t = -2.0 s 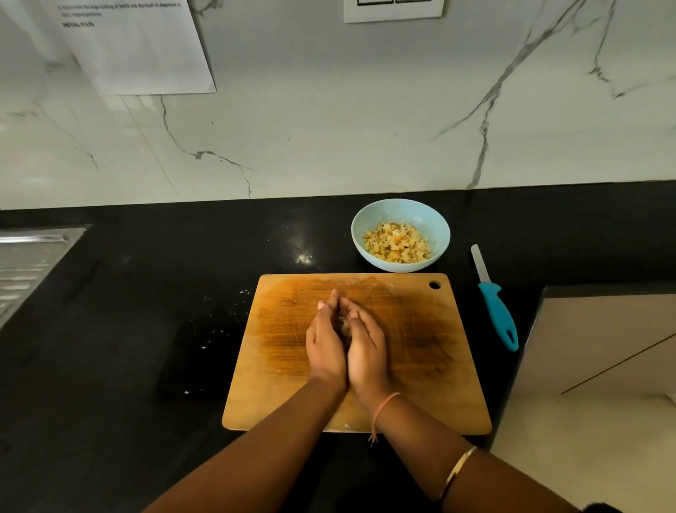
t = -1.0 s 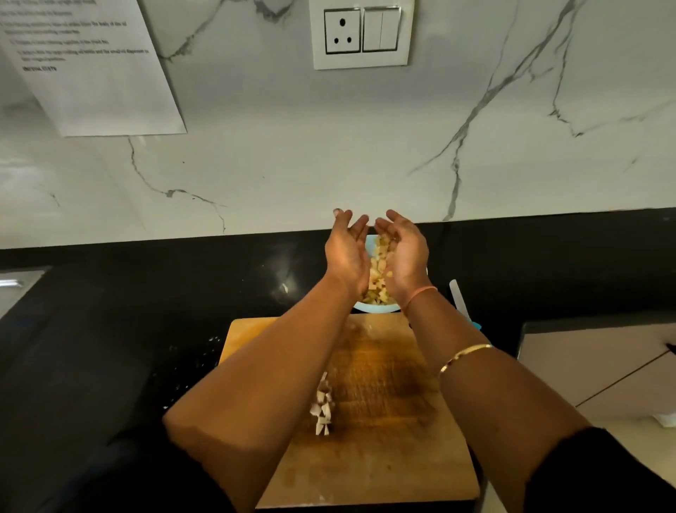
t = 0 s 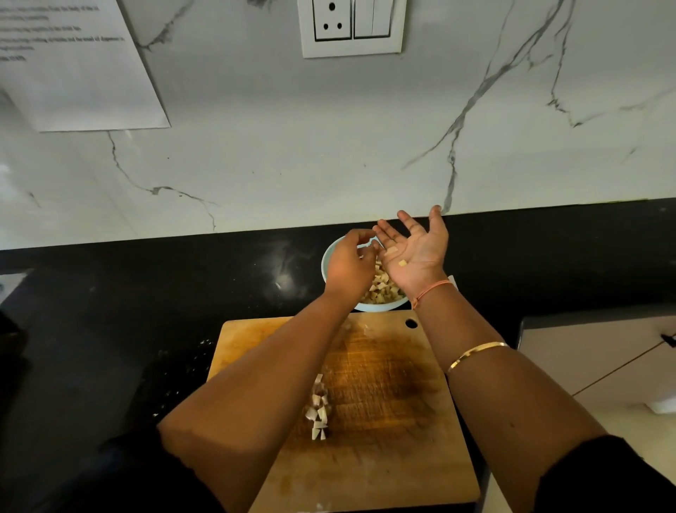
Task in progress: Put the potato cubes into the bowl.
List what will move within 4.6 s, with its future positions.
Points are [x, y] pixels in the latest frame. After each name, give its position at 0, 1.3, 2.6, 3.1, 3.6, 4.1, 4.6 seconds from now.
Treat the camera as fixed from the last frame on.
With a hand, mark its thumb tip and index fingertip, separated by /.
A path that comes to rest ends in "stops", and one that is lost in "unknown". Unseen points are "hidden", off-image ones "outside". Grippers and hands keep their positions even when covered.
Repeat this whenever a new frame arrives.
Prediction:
wooden cutting board: [338, 400] [338, 400] [338, 400] [338, 400] [329, 399] [314, 405] [300, 385]
small pile of potato cubes: [318, 409] [318, 409] [318, 409] [318, 409] [318, 409] [310, 415] [290, 391]
left hand: [372, 240]/[371, 229] [342, 255]/[351, 243] [279, 357]/[280, 326] [239, 373]/[208, 338] [212, 342]/[203, 368] [198, 335]/[203, 363] [174, 307]/[178, 333]
right hand: [427, 204]/[390, 209] [369, 287]/[357, 279] [332, 377]/[331, 338] [342, 387]/[341, 348] [335, 392]/[332, 351] [314, 416]/[320, 364] [294, 387]/[297, 336]

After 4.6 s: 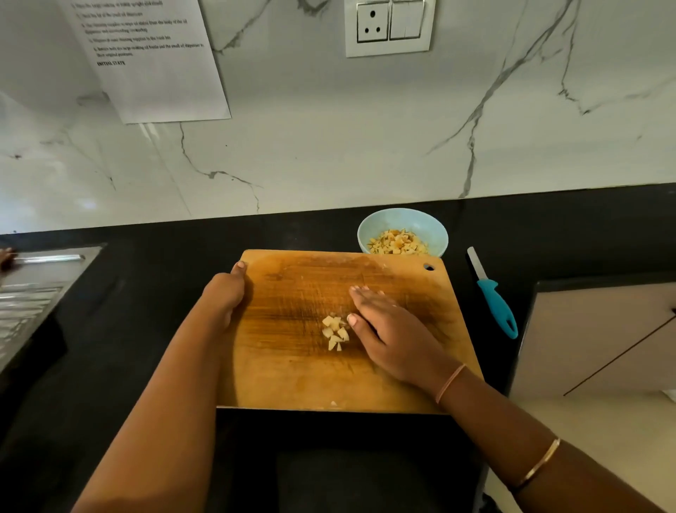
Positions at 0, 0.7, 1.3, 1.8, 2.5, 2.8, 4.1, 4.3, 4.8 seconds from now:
wooden cutting board: [345, 326] [322, 274] [331, 261] [364, 264] [379, 273] [384, 265] stops
light blue bowl: [402, 237] [402, 237] [439, 240] [378, 339] [378, 352] stops
small pile of potato cubes: [336, 332] [327, 271] [332, 260] [366, 266] [375, 281] hidden hidden hidden hidden
left hand: [242, 261]/[241, 287] [217, 239]/[229, 264] [234, 228]/[238, 249] [272, 220]/[277, 240] [279, 221]/[290, 243] [280, 209]/[290, 234] [278, 208]/[284, 234] stops
right hand: [349, 312]/[348, 277] [446, 251]/[442, 264] [437, 271]/[449, 252] [426, 336]/[416, 331] [383, 265]/[383, 238] [374, 315]/[359, 288] [418, 280]/[420, 244] [378, 387]/[359, 346] [377, 332]/[355, 297]

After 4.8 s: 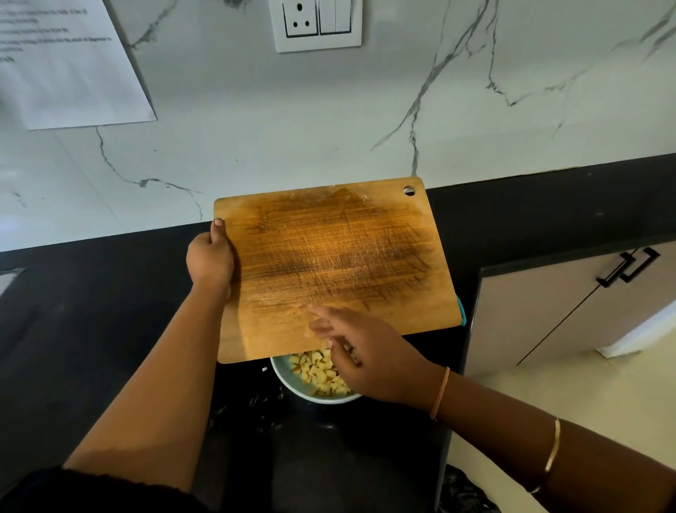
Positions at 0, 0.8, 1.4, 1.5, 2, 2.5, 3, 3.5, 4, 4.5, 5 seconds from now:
wooden cutting board: [333, 265] [332, 265] [333, 265] [333, 265] [334, 265] [334, 264] [331, 269] [287, 261] [295, 267] [303, 304] [331, 357]
light blue bowl: [324, 364] [324, 364] [324, 364] [324, 364] [324, 364] [324, 364] [324, 364] [332, 351] [361, 388] [386, 363] [344, 337]
left hand: [215, 219]/[223, 247] [213, 219]/[221, 247] [213, 219]/[220, 247] [214, 218]/[220, 247] [214, 219]/[220, 247] [214, 218]/[220, 246] [213, 224]/[219, 251] [172, 230]/[189, 251] [179, 238]/[194, 258] [203, 266]/[211, 284] [228, 308]/[229, 335]
right hand: [328, 340]/[303, 305] [346, 336]/[314, 285] [343, 335]/[321, 297] [345, 359]/[318, 315] [349, 340]/[323, 293] [339, 389]/[316, 344] [341, 352]/[331, 332] [369, 336]/[390, 373] [404, 372]/[416, 399] [432, 349]/[438, 370] [393, 333]/[388, 351]

